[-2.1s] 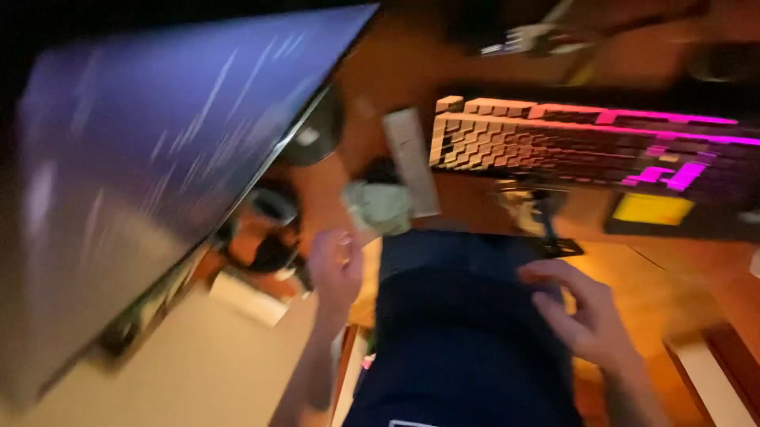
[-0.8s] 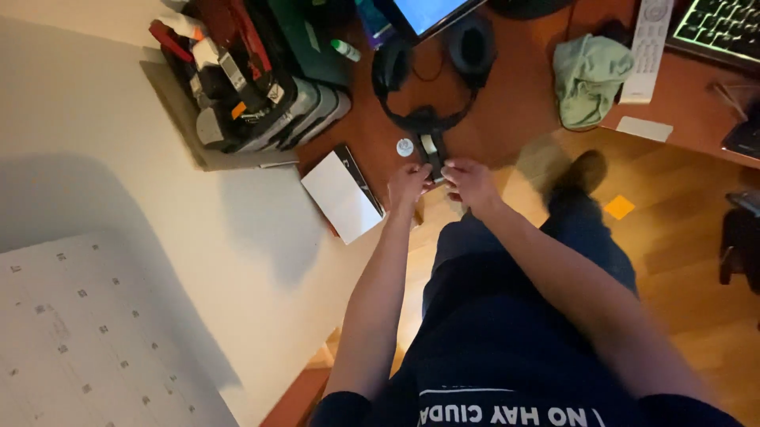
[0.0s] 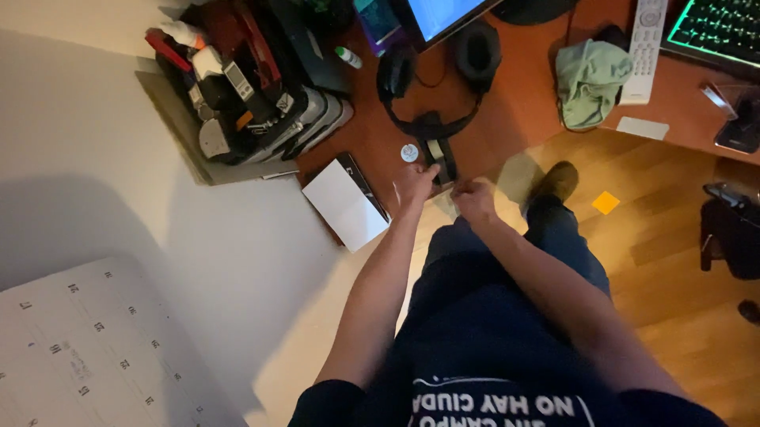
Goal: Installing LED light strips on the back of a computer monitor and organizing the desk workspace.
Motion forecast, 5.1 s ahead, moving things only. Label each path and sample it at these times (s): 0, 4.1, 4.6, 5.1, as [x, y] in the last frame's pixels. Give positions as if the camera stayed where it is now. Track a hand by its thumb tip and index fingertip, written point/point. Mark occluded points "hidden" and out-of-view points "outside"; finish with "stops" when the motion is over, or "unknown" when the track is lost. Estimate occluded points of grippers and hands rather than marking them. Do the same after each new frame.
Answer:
piece of clear tape: [452, 186] hidden hidden outside
left hand: [437, 164]/[427, 178] outside unknown

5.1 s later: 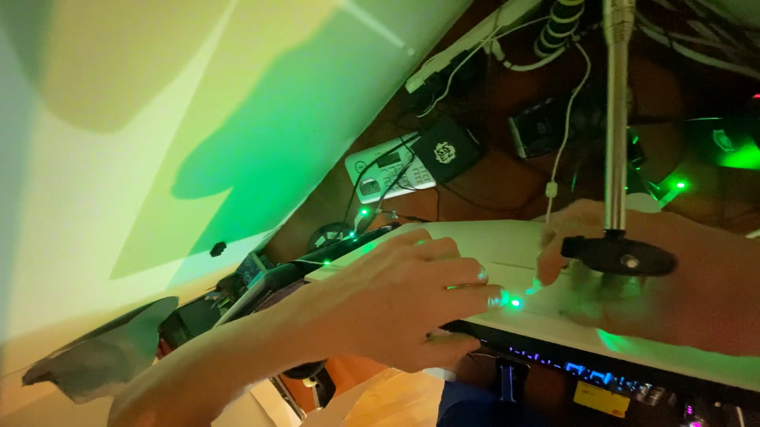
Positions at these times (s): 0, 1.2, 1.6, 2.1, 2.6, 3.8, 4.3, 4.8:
piece of clear tape: [537, 285] [547, 332] [544, 308] [536, 301] [540, 304] hidden hidden hidden
left hand: [477, 342]/[494, 297] [479, 339]/[475, 321] [478, 338]/[475, 325] [478, 332]/[486, 318] [477, 333]/[482, 321] [483, 328]/[503, 309] [491, 349]/[513, 294] outside
right hand: [697, 292]/[653, 294] [555, 327]/[585, 352] [564, 309]/[593, 333] [551, 307]/[560, 306] [601, 313]/[568, 312] [559, 353]/[540, 300] [572, 385]/[569, 278] outside

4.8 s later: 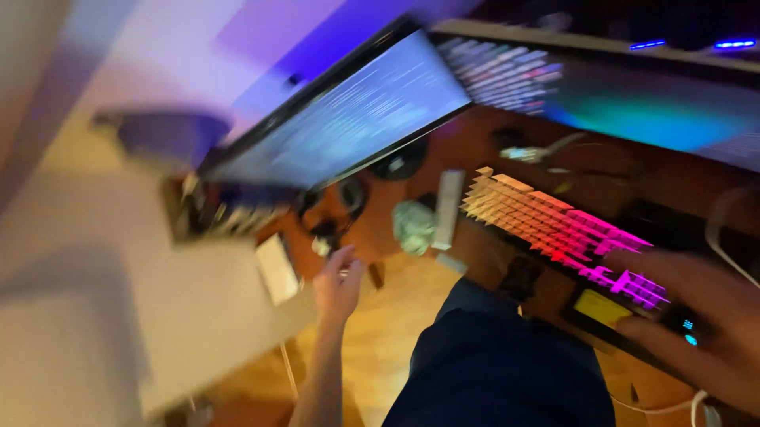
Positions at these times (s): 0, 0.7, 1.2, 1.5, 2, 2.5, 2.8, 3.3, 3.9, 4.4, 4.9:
piece of clear tape: hidden hidden hidden [358, 267] hidden hidden hidden hidden outside outside outside
left hand: [358, 262]/[353, 247] [327, 259]/[328, 255] [319, 255]/[310, 265] [313, 254]/[306, 264] [324, 251]/[320, 248] [345, 255]/[338, 261] [487, 285]/[475, 287] [751, 72]/[748, 49] [753, 49]/outside outside outside
right hand: [595, 332]/[579, 253] [337, 262]/[347, 258] [346, 261]/[358, 258] [356, 269]/[367, 263] [351, 263]/[356, 264] [496, 337]/[521, 301] outside outside outside outside outside

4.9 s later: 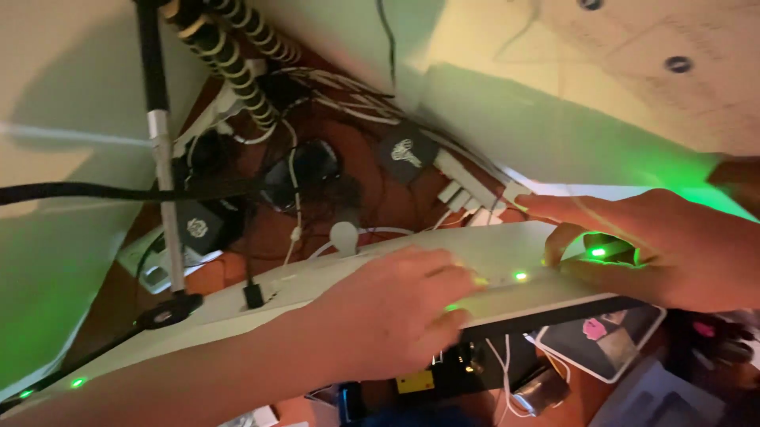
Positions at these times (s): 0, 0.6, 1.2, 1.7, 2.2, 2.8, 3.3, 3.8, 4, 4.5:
LED light strip: [505, 279] [589, 262] [592, 252] [594, 251] [384, 290] [386, 291] [387, 291] [389, 292] [391, 292] [257, 330]
piece of clear tape: [514, 196] [592, 186] [741, 255] [719, 271] [576, 264] [576, 255] [574, 253] hidden hidden hidden
left hand: [466, 317]/[483, 293] [547, 327]/[539, 291] [540, 322]/[546, 288] [549, 321]/[556, 278] [541, 320]/[545, 253] [545, 314]/[554, 247] [550, 309]/[553, 284] [551, 316]/[547, 292] [551, 312]/[556, 289] [548, 315]/[540, 292]
right hand: [576, 275]/[518, 200] [672, 254]/[605, 192] outside/[758, 265] [702, 321]/[699, 275] [584, 269]/[571, 276] [578, 257]/[562, 205] [569, 264]/[562, 205] [607, 305]/[568, 276] [605, 301]/[586, 281] [730, 284]/[723, 242]

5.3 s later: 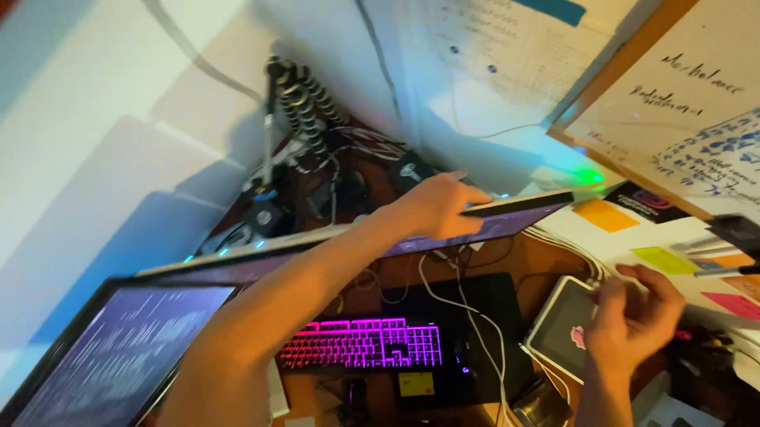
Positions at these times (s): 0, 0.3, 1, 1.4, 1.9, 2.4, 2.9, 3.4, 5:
LED light strip: [226, 251] hidden hidden hidden hidden hidden hidden hidden [466, 205]
left hand: [482, 223]/[492, 200] [489, 224]/[485, 201] outside outside outside outside outside [388, 356]/[382, 343] [529, 196]/[564, 185]
right hand: [617, 281]/[638, 272] [573, 336]/[586, 319] outside outside outside outside [475, 392]/[496, 381] [588, 193]/[595, 164] [615, 182]/[570, 202]

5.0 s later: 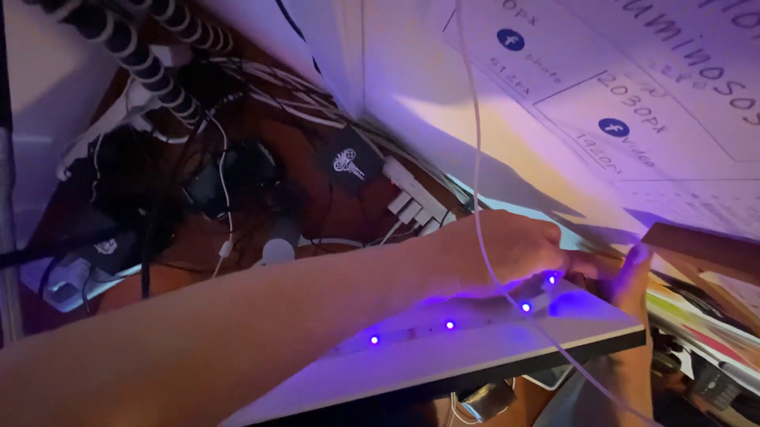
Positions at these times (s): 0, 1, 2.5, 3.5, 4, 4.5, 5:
LED light strip: [450, 325] [482, 304] [441, 320] [449, 319] [454, 322] [443, 323] [439, 323]
piece of clear tape: hidden hidden hidden [575, 267] [554, 255] [526, 265] [510, 264]
left hand: [536, 282]/[596, 285] [525, 258]/[534, 261] [536, 242]/[529, 252] [536, 293]/[555, 284] [506, 273]/[513, 275] [500, 279]/[505, 274] [511, 289]/[479, 262]
right hand: [645, 249]/[567, 244] [581, 256]/[553, 237] [595, 256]/[583, 243] [601, 275]/[668, 264] [575, 253]/[634, 246] [546, 263]/[549, 251] [554, 261]/[537, 220]

